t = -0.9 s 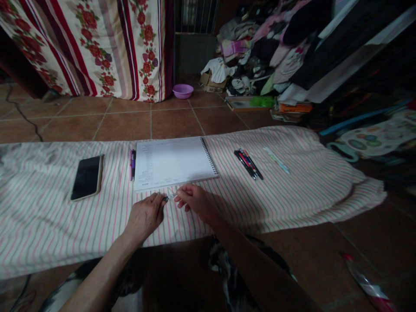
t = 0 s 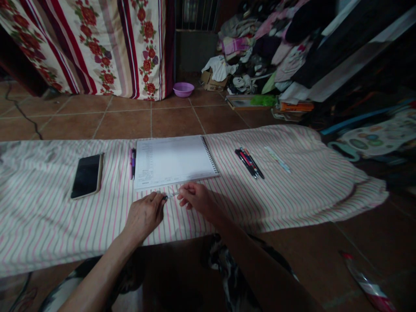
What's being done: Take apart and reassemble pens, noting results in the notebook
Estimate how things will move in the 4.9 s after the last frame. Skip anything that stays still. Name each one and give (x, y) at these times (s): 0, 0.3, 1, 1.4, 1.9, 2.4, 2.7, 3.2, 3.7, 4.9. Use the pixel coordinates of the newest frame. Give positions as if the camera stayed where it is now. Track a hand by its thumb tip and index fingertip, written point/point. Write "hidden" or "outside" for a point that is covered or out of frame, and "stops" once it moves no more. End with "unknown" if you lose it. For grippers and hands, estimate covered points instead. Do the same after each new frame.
black and white pen: (164, 198) (164, 198) (164, 198) (164, 197) (164, 197) (165, 198) (164, 198) (166, 198) (167, 198) (156, 195)
right hand: (180, 190)/(180, 193) (182, 190)/(182, 193) (184, 189)/(184, 192) (189, 190)/(188, 190) (196, 189)/(194, 190) (200, 188)/(198, 188) (192, 188)/(191, 187) (176, 202)/(171, 192) (176, 199)/(171, 198) (174, 196)/(170, 196)

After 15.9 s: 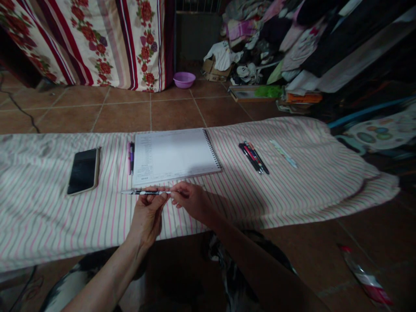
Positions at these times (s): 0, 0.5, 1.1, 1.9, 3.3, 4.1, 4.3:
right hand: (172, 194)/(171, 195) (170, 194)/(170, 194) (171, 195)/(170, 194) (174, 194)/(168, 193) (192, 189)/(187, 185) (176, 196)/(175, 189) (169, 200)/(169, 192)

